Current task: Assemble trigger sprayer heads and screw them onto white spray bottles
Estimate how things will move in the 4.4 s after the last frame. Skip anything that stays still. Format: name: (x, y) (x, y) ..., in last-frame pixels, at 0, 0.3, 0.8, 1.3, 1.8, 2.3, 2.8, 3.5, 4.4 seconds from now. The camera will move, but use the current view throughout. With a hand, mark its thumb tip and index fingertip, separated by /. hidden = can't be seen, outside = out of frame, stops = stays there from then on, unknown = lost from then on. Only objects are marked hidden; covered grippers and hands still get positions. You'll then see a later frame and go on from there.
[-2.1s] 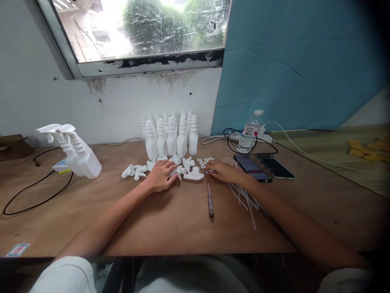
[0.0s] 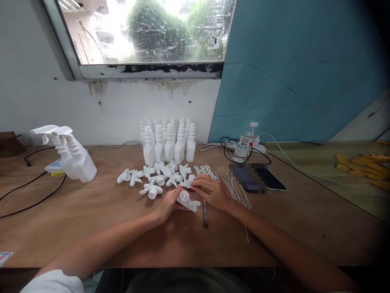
white trigger sprayer head: (187, 201) (186, 200) (187, 200) (181, 196) (180, 196) (181, 198) (187, 196) stops
small white gasket ring: (191, 186) (184, 192) hidden hidden hidden hidden (186, 193) stops
left hand: (180, 183)/(188, 196) (181, 184)/(189, 194) (183, 199)/(183, 195) (183, 196)/(186, 193) (186, 196)/(185, 195) (187, 196)/(186, 196) (190, 200)/(191, 191) (192, 206)/(188, 196) (192, 202)/(187, 195)
right hand: (194, 187)/(191, 188) (192, 197)/(186, 197) (186, 201)/(182, 199) (185, 195)/(180, 181) (181, 195)/(179, 188) (183, 196)/(181, 187) (186, 192)/(184, 187) (200, 180)/(200, 182) (224, 174)/(231, 178)

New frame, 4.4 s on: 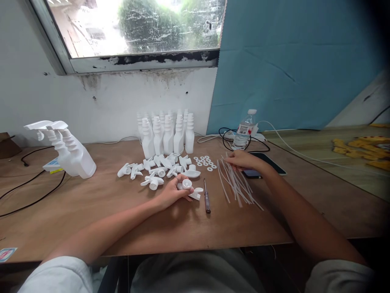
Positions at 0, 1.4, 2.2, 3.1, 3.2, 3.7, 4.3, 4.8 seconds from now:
white trigger sprayer head: (188, 187) (190, 188) (190, 189) (189, 189) (190, 189) (189, 191) (187, 185) (201, 156)
thin white dip tube: (235, 175) (216, 149) (214, 152) (212, 150) (212, 150) (208, 150) hidden hidden
left hand: (194, 190)/(189, 184) (195, 191)/(194, 187) (196, 192)/(193, 187) (195, 191)/(194, 185) (195, 192)/(195, 184) (195, 191)/(195, 185) (194, 192)/(183, 173) (159, 132)/(152, 123)
right hand: (225, 163)/(231, 166) (210, 169)/(212, 173) (199, 169)/(196, 172) (191, 179)/(189, 181) (190, 179)/(189, 182) (188, 180)/(189, 185) (193, 185)/(194, 182) (205, 162)/(206, 154)

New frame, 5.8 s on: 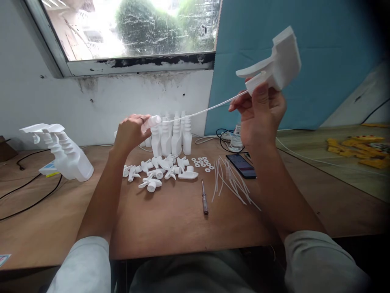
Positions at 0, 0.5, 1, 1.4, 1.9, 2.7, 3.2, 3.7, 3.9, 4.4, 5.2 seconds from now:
white trigger sprayer head: (277, 65) (294, 56) (282, 61) (318, 46) (227, 87) (179, 135) stops
white spray bottle: (139, 128) (143, 129) (146, 134) (145, 136) (165, 160) (178, 178) stops
thin white dip tube: (202, 112) (212, 112) (210, 114) (220, 112) (201, 124) hidden hidden hidden hidden hidden hidden
left hand: (149, 130)/(151, 118) (156, 136)/(164, 127) (158, 137)/(165, 129) (156, 138)/(164, 129) (176, 151)/(179, 143) (177, 169)/(173, 160) (175, 140)/(174, 130) (174, 139)/(171, 138) (175, 137)/(173, 135) stops
right hand: (264, 83)/(248, 84) (278, 79)/(258, 79) (272, 81)/(254, 84) (302, 71)/(271, 77) (222, 105)/(216, 107) (179, 146)/(179, 141) (176, 150)/(175, 140) (178, 150)/(176, 140) (182, 147)/(175, 139) (183, 145)/(174, 144) (175, 151)/(173, 144)

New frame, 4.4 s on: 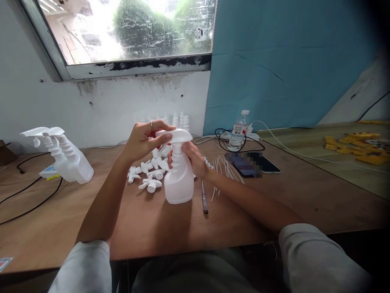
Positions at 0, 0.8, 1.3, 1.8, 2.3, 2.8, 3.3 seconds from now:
left hand: (173, 137)/(173, 134) (174, 139)/(174, 136) (174, 140)/(172, 137) (174, 140)/(172, 139) (173, 140)/(172, 139) (173, 138)/(174, 135) (158, 123)/(163, 127)
right hand: (182, 145)/(173, 145) (175, 151)/(173, 145) (176, 152)/(173, 146) (176, 153)/(173, 151) (177, 152)/(174, 152) (175, 151)/(173, 153) (173, 154)/(171, 163)

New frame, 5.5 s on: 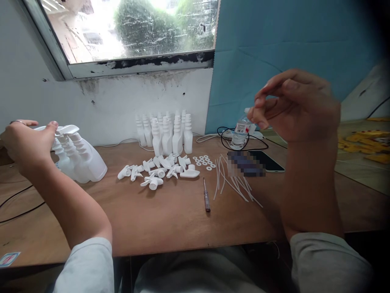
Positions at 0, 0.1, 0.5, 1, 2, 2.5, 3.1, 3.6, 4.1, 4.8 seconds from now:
white trigger sprayer head: (124, 173) (124, 173) (130, 169) (125, 173) (185, 188) (182, 195) (183, 192) (184, 189) (186, 191) (187, 191)
small screwdriver: (207, 198) (207, 198) (207, 198) (207, 198) (207, 198) (207, 198) (207, 198) (207, 198) (206, 198) (207, 166)
small white gasket ring: hidden hidden (210, 169) (211, 168) (198, 168) (183, 194) (183, 191) (184, 187) (183, 188) (184, 190)
right hand: (281, 86)/(269, 93) (260, 97)/(250, 108) (214, 166)/(208, 167) (214, 168)/(210, 170) (200, 168)/(199, 168) (190, 197)/(185, 199) (190, 196)/(186, 197) (191, 192)/(187, 194) (208, 187)/(202, 191) (206, 172)/(208, 166)

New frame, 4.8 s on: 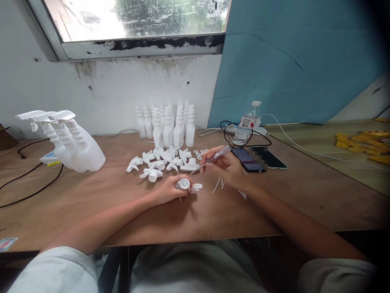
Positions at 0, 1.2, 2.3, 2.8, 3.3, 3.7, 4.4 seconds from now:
small screwdriver: (212, 159) (203, 172) (203, 171) (201, 168) (199, 172) stops
right hand: (208, 165)/(210, 159) (194, 178)/(197, 175) (195, 177)/(196, 176) (202, 175)/(198, 168) (216, 164)/(213, 167) (225, 165)/(217, 168) (224, 147)/(225, 146)

